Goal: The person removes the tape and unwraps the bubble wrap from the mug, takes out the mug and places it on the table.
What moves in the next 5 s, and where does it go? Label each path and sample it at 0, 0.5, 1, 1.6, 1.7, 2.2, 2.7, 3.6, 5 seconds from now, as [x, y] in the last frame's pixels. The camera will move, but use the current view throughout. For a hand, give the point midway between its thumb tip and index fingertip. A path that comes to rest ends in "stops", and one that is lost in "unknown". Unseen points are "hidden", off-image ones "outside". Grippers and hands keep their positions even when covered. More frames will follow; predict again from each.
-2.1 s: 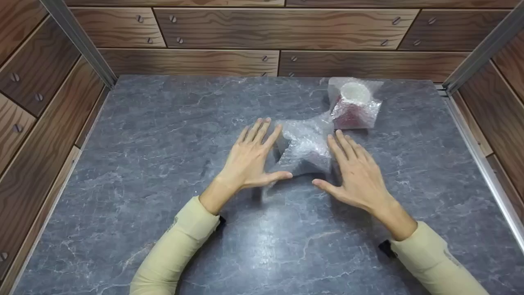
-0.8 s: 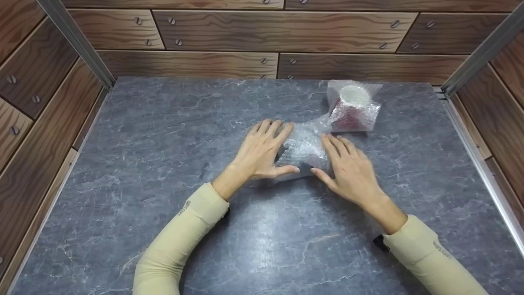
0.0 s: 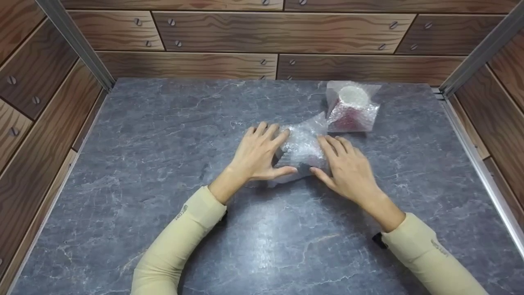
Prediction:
bubble-wrapped dark mug: [300, 151] [298, 152] [297, 153] [293, 154] [292, 154] [287, 156] stops
left hand: [299, 155] [296, 158] [293, 162] [289, 166] [288, 167] [285, 171] [283, 176] [282, 171] [291, 165]
right hand: [321, 157] [318, 155] [316, 155] [312, 157] [311, 157] [307, 159] [304, 161] [307, 160] [319, 158]

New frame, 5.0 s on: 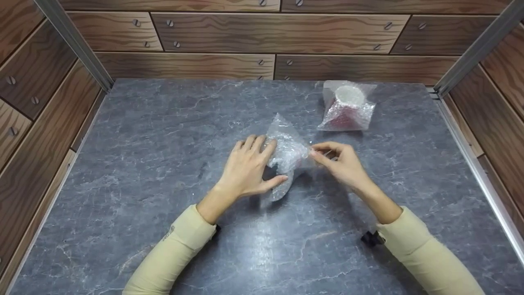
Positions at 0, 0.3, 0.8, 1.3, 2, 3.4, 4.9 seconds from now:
right hand: [316, 156] [317, 155] [315, 157] [312, 160] [308, 161] stops

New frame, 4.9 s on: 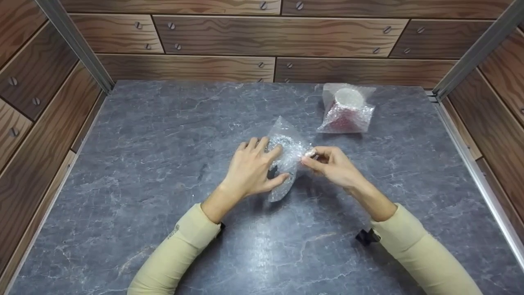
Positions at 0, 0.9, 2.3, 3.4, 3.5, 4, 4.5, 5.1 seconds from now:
left hand: [291, 165] [291, 165] [275, 164] [272, 157] [272, 157] [269, 152] [267, 144] [265, 137]

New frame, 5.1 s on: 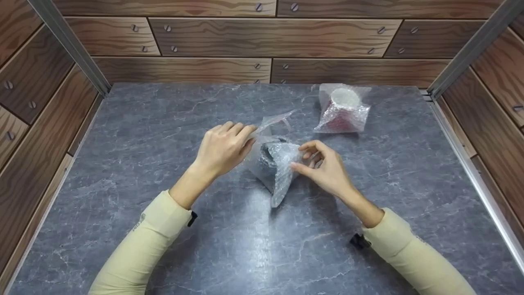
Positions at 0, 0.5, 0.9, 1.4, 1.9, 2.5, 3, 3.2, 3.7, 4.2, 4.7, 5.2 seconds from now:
left hand: [262, 138] [258, 133] [255, 130] [251, 128] [247, 127] [246, 128] [244, 129] [245, 129] [246, 126] [251, 132] [259, 144] [267, 156]

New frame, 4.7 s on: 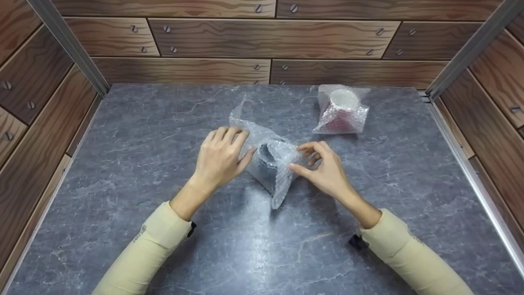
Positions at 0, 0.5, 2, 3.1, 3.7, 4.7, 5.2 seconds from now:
left hand: [259, 145] [266, 156] [274, 167] stops

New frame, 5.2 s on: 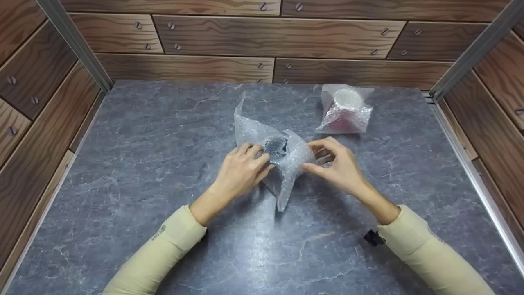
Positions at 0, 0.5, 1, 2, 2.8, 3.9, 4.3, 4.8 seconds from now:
right hand: [311, 160] [315, 163] [321, 166] [332, 175] [329, 189] [313, 196] [311, 198] [313, 189]

